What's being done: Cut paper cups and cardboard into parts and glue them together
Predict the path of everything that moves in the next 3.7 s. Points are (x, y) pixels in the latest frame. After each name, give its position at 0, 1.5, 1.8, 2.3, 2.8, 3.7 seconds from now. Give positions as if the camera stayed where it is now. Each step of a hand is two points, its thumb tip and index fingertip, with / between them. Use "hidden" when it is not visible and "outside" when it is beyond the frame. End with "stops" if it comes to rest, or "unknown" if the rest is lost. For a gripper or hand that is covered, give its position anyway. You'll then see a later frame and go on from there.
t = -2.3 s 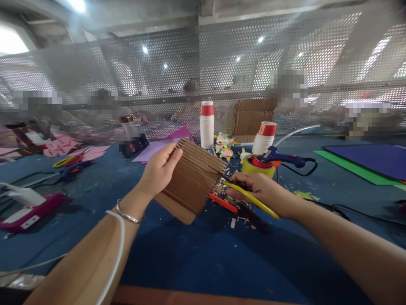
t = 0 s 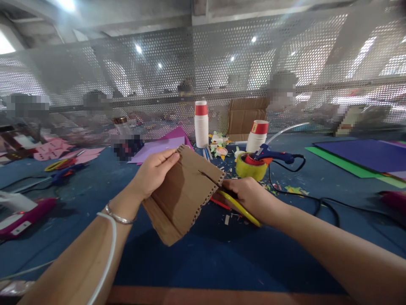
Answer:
brown corrugated cardboard sheet: (183, 194) (196, 195) (201, 199) (201, 201) (205, 202) (204, 205)
yellow-handled scissors: (237, 206) (245, 208) (249, 211) (247, 213) (250, 213) (250, 209)
left hand: (184, 155)/(190, 153) (190, 156)/(197, 151) (193, 158)/(198, 150) (193, 160)/(199, 153) (195, 162)/(199, 157) (204, 176)/(205, 170)
right hand: (224, 197)/(219, 198) (228, 198)/(239, 205) (229, 200)/(239, 207) (230, 200)/(233, 204) (235, 200)/(236, 202) (236, 192)/(233, 196)

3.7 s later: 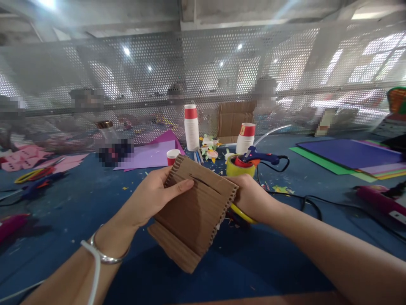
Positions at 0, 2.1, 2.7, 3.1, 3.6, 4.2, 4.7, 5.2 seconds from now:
brown corrugated cardboard sheet: (193, 212) (185, 183) (200, 196) (201, 199) (204, 205) (206, 214) (204, 217) (206, 217)
yellow-handled scissors: (240, 213) (230, 200) (242, 208) (242, 210) (245, 212) (248, 215) (242, 211) hidden
left hand: (193, 182)/(194, 176) (175, 165)/(174, 161) (192, 175)/(188, 176) (194, 177)/(192, 177) (198, 179)/(196, 178) (200, 183)/(203, 178) (203, 185)/(205, 180) (204, 184)/(198, 177)
right hand: (226, 196)/(223, 200) (217, 191)/(223, 187) (220, 192)/(220, 192) (224, 195)/(213, 191) (223, 194)/(217, 197) (221, 192)/(216, 195) (222, 194)/(219, 193) (224, 190)/(226, 191)

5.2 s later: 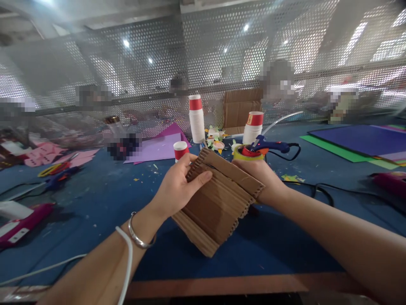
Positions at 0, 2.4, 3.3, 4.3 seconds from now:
brown corrugated cardboard sheet: (214, 203) (220, 220) (219, 219) hidden
left hand: (212, 172)/(205, 166) (222, 184)/(210, 164) (219, 184)/(210, 162) unknown

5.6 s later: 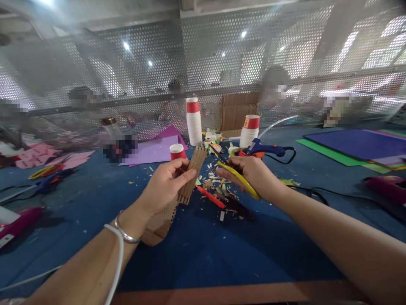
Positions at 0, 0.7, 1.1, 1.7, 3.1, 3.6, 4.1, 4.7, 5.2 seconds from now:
yellow-handled scissors: (233, 174) (239, 186) (230, 189) (230, 190) (234, 191) (233, 191) (233, 191) (228, 188) (229, 191)
narrow cardboard strip: (192, 175) (184, 173) (191, 175) (195, 178) (197, 188) (198, 190) (197, 192) (190, 178) (190, 171)
left hand: (199, 171)/(200, 168) (191, 166)/(193, 164) (198, 172)/(202, 170) (203, 176)/(205, 178) (208, 180)/(207, 183) (210, 182)/(209, 185) (210, 182)/(208, 187) (198, 170)/(197, 169) (197, 166)/(196, 172)
right hand: (215, 172)/(233, 178) (210, 187)/(222, 193) (205, 194)/(223, 193) (204, 196)/(220, 195) (205, 190)/(231, 198) (203, 190)/(229, 198) (204, 187)/(230, 197) (205, 190)/(223, 196) (203, 200)/(221, 199)

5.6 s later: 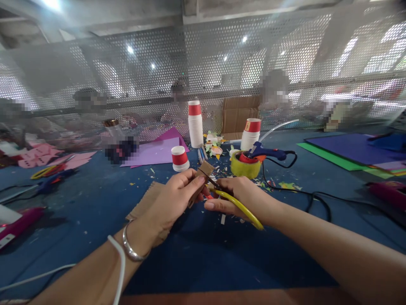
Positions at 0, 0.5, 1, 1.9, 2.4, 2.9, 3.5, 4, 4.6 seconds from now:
yellow-handled scissors: (230, 198) (230, 198) (232, 199) (231, 199) (232, 197) (228, 184) (234, 179) (233, 188) (231, 197)
narrow cardboard strip: (200, 181) (200, 180) (201, 183) (203, 186) (203, 185) (199, 191) (203, 183) (193, 170) (203, 178)
left hand: (207, 176)/(207, 185) (206, 176)/(207, 185) (209, 178)/(209, 189) (214, 182)/(211, 190) (214, 181)/(209, 192) (208, 179)/(211, 185) (208, 185)/(209, 187) (197, 171)/(199, 173) (206, 180)/(208, 185)
right hand: (203, 206)/(219, 202) (203, 204)/(219, 201) (202, 200)/(222, 206) (201, 198)/(214, 206) (203, 193)/(220, 205) (209, 185)/(220, 191) (212, 180)/(226, 185) (211, 187)/(215, 194) (204, 203)/(214, 200)

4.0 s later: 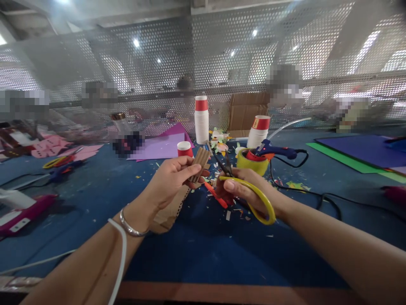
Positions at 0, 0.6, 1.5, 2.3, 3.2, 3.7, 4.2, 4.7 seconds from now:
yellow-handled scissors: (240, 184) (237, 193) (237, 195) (236, 187) (236, 187) (235, 192) stops
narrow cardboard strip: (199, 164) (209, 172) (208, 175) (201, 173) (200, 160) (210, 167) (211, 168) (213, 171)
left hand: (204, 166)/(205, 168) (212, 175)/(214, 180) (213, 178)/(214, 187) (206, 168)/(208, 172) (201, 162)/(192, 162) (211, 171)/(200, 169) (210, 172)/(200, 171) (213, 175)/(202, 175)
right hand: (218, 182)/(221, 190) (209, 198)/(219, 195) (208, 193)/(222, 202) (214, 186)/(229, 195) (212, 193)/(222, 199) (208, 198)/(217, 195) (208, 192)/(230, 199) (207, 190)/(230, 199)

